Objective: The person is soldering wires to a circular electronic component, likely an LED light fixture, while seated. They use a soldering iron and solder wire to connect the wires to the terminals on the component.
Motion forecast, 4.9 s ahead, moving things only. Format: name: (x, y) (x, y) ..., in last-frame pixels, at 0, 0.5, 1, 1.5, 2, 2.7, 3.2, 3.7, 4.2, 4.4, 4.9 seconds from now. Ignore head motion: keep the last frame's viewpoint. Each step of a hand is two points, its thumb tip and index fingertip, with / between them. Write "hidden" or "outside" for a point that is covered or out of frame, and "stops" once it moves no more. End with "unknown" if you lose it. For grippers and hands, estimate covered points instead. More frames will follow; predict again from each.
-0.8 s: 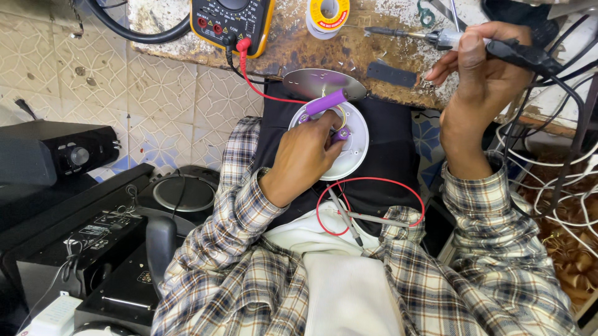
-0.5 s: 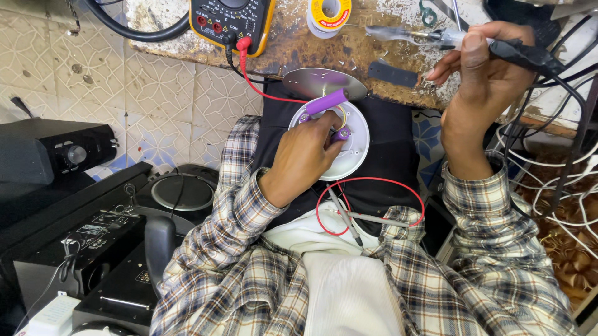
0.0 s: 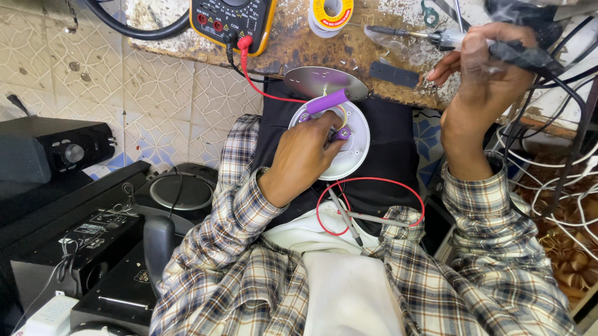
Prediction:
soldering iron with black taped handle: (465, 41) (469, 118) (419, 130) (414, 130) (416, 131) (414, 133) (409, 140) (387, 163) (385, 184) (387, 181) (392, 176)
right hand: (473, 40)/(474, 41) (481, 101)/(491, 94) (398, 119)/(414, 121) (396, 119)/(411, 119) (402, 119)/(416, 120) (398, 122)/(411, 121) (391, 130)/(402, 128) (365, 155)/(378, 150) (363, 179)/(371, 167) (368, 173)/(379, 164) (374, 170)/(387, 163)

